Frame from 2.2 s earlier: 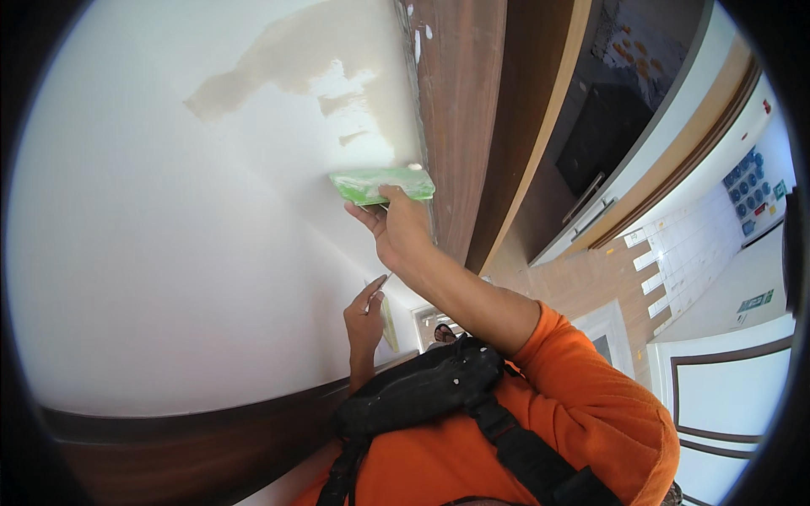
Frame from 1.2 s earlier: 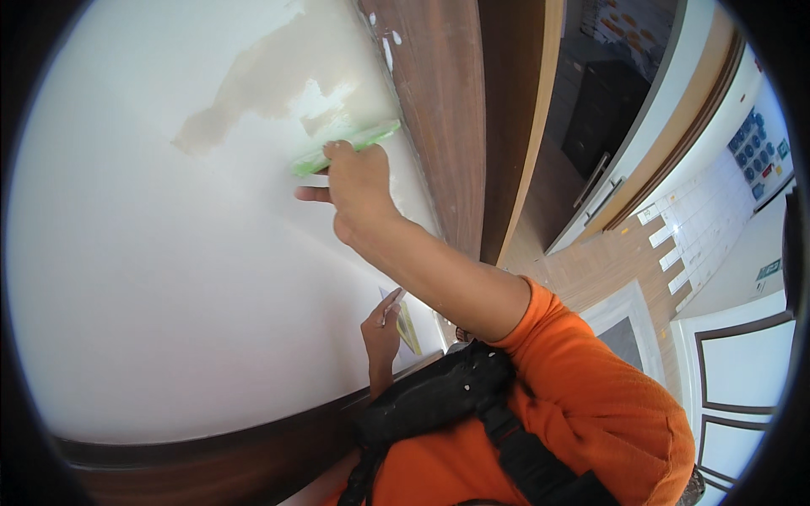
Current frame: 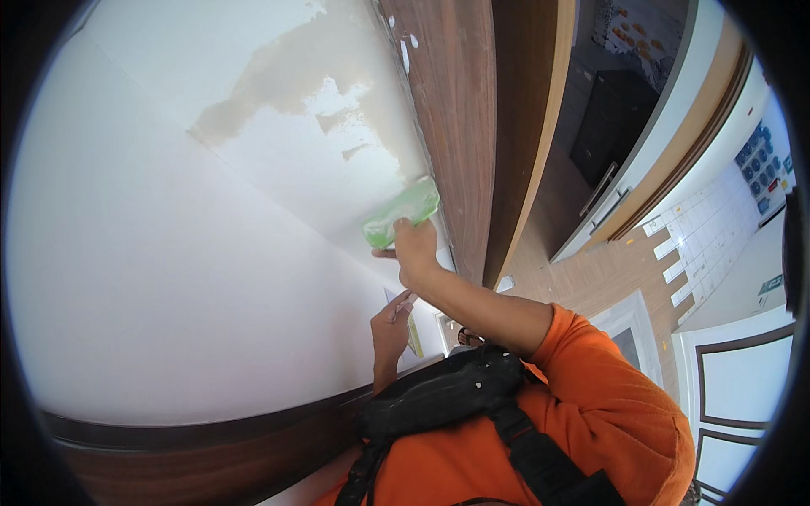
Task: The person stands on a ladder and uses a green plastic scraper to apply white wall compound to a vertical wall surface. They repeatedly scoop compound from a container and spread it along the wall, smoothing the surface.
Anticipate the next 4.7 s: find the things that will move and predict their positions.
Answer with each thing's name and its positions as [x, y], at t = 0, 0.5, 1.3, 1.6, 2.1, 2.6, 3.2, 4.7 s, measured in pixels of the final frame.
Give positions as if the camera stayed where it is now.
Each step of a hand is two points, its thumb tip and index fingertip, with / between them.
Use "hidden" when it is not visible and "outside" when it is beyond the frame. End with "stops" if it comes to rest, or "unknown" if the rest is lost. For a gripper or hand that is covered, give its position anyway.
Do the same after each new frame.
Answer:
green plastic scraper: [401, 210] [336, 102] [312, 75] [378, 199] [402, 257] [415, 292] [380, 204] [406, 214]
red scraper coated in white compound: [402, 305] [403, 306] [404, 312] [409, 305] [374, 292] [360, 275] [394, 289] [371, 279]
left hand: [408, 307]/[409, 294] [406, 309]/[407, 295] [410, 314]/[412, 306] [407, 307]/[407, 297] [361, 293]/[364, 276] [364, 292]/[353, 274] [394, 300]/[395, 284] [346, 293]/[350, 275]
right hand: [397, 219]/[394, 213] [320, 107]/[310, 112] [300, 100]/[298, 102] [385, 214]/[380, 208] [449, 259]/[411, 250] [445, 282]/[430, 276] [392, 220]/[384, 204] [427, 236]/[414, 217]

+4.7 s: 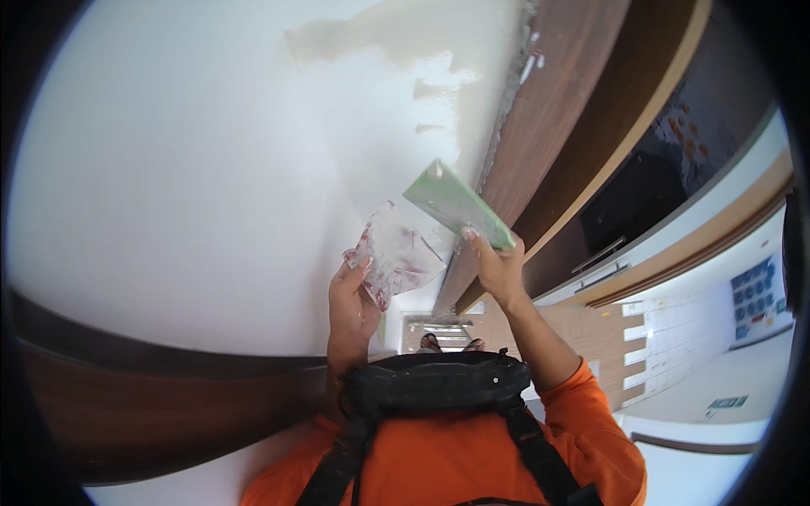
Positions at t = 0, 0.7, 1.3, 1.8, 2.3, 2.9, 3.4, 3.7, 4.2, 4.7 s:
green plastic scraper: [456, 206] [485, 218] [497, 196] [441, 57] [427, 87] [424, 102] [425, 139] [418, 139] [422, 158] [421, 73]
red scraper coated in white compound: [395, 254] [358, 241] [393, 254] [393, 258] [391, 262] [394, 262] [392, 262] [398, 278] stops
left hand: [366, 259]/[374, 243] [351, 264]/[347, 245] [376, 276]/[383, 259] [383, 272]/[385, 256] [382, 274]/[384, 257] [382, 276]/[383, 261] [381, 278]/[382, 263] [386, 289]/[391, 276] stops
right hand: [467, 235]/[461, 212] [504, 234]/[499, 216] [498, 232]/[509, 202] [445, 101]/[435, 61] [438, 128]/[431, 86] [434, 137]/[434, 96] [431, 174]/[428, 140] [424, 180]/[413, 141] [428, 188]/[425, 157] [424, 108]/[419, 69]

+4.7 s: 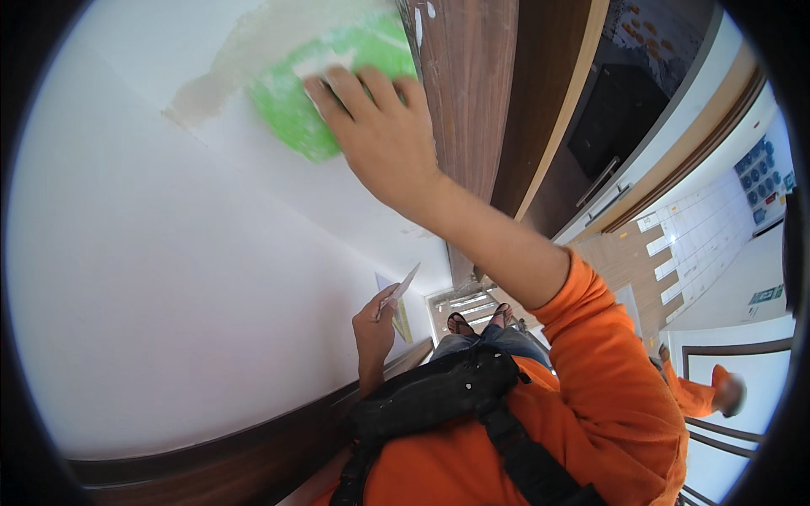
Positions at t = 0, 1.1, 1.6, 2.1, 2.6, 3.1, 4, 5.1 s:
green plastic scraper: [329, 83] [396, 212] [377, 163] [439, 258] [505, 237] [457, 222] [447, 260] [463, 263]
red scraper coated in white compound: [400, 288] [416, 314] [416, 311] [405, 320] [397, 283] [423, 296] [366, 258] [374, 266]
left hand: [392, 302]/[393, 287] [407, 319]/[412, 307] [407, 319]/[411, 307] [398, 324]/[401, 317] [373, 285]/[378, 274] [396, 292]/[405, 278] [367, 286]/[355, 268] [353, 289]/[354, 269]
right hand: [348, 118]/[324, 81] [410, 238]/[391, 214] [405, 185]/[377, 161] [460, 277]/[452, 258] [514, 228]/[499, 224] [425, 212]/[420, 230] [471, 263]/[460, 258] [489, 279]/[478, 263]

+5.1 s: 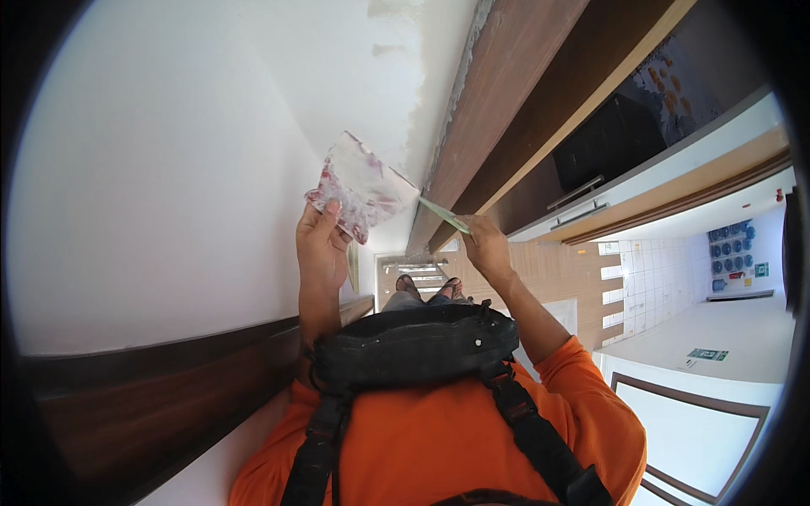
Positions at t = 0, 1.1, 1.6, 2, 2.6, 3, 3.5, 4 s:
green plastic scraper: [444, 214] [394, 217] [402, 173] [398, 122] [397, 181] [395, 90] [411, 119] outside
red scraper coated in white compound: [361, 187] [333, 211] [329, 211] [325, 215] [333, 222] [338, 221] [341, 200] [347, 206]
left hand: [333, 205]/[338, 186] [317, 221]/[314, 211] [315, 222]/[311, 212] [311, 223]/[307, 215] [317, 229]/[314, 223] [322, 230]/[318, 224] [326, 215]/[324, 202] [330, 219]/[329, 206]
right hand: [466, 237]/[459, 217] [398, 220]/[397, 219] [403, 175]/[403, 173] [389, 130]/[384, 130] [398, 187]/[399, 187] [398, 95]/[393, 93] [425, 132]/[419, 123] outside

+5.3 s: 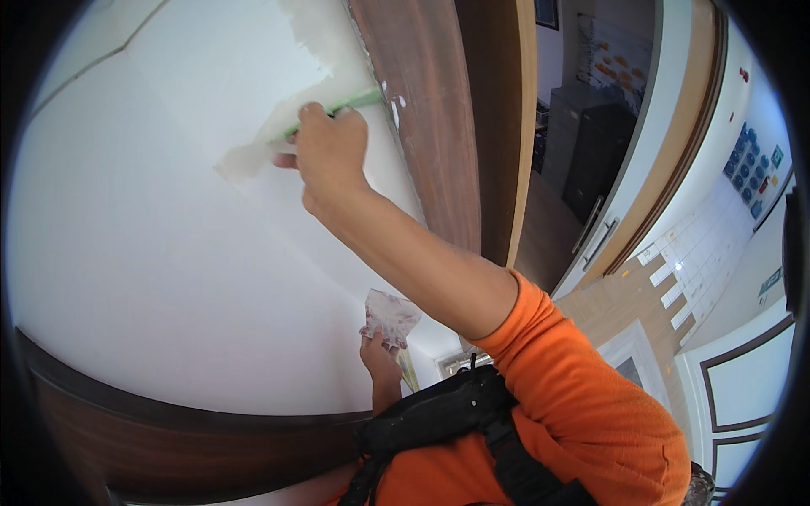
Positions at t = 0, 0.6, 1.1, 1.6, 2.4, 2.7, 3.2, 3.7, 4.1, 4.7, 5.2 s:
green plastic scraper: [332, 113] [427, 254] [398, 302] [396, 148] [340, 11] [344, 13] [264, 17] [257, 47] outside [267, 12] outside
red scraper coated in white compound: [390, 318] [375, 297] [365, 274] [395, 294] [397, 297] stops
left hand: [379, 329]/[376, 320] [379, 317]/[364, 303] [380, 310]/[363, 299] [395, 313]/[388, 301] stops
right hand: [306, 110]/[304, 116] [451, 244]/[438, 242] [420, 294]/[410, 288] [392, 193]/[396, 148] [306, 27]/outside [297, 33]/outside [304, 28]/[276, 4] [320, 47]/[296, 22] outside [316, 22]/outside [316, 12]/outside

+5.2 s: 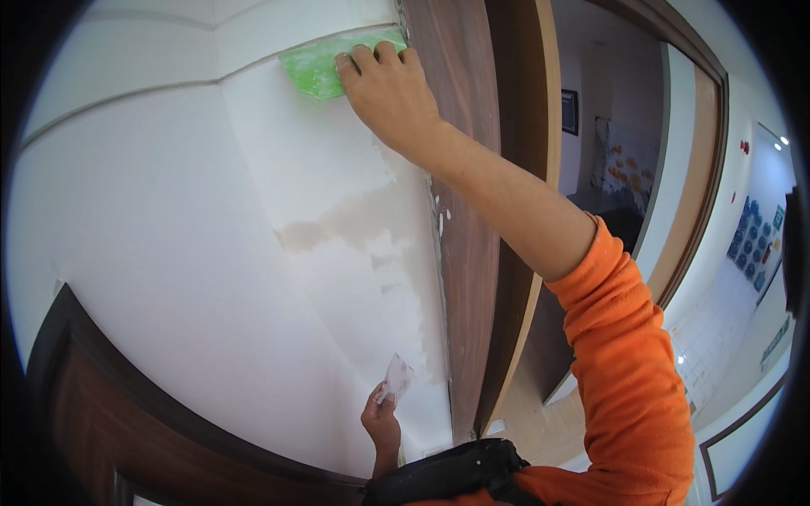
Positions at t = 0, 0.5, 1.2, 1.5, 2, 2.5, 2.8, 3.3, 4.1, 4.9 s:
green plastic scraper: [333, 63] [333, 70] [344, 33] [376, 92] [427, 197] [465, 285] [461, 369] [451, 295] [432, 381] [366, 140]
red scraper coated in white compound: [396, 378] [396, 380] [399, 378] [396, 379] [399, 377] [403, 371] [401, 382] [411, 386] [363, 376] [388, 372]
left hand: [390, 397]/[385, 384] [389, 399]/[383, 385] [393, 397]/[389, 385] [391, 398]/[386, 385] [395, 397]/[391, 384] [382, 393]/[384, 370] [382, 398]/[387, 379] [382, 399]/[392, 381] [363, 395]/[353, 383] [384, 392]/[379, 379]
right hand: [364, 85]/[355, 62] [362, 96]/[354, 71] [348, 5]/outside [353, 11]/[361, 2] outside [467, 309]/[461, 286] [468, 373]/[456, 358] [473, 306]/[457, 294] [453, 371]/[447, 362] [364, 191]/[379, 137]

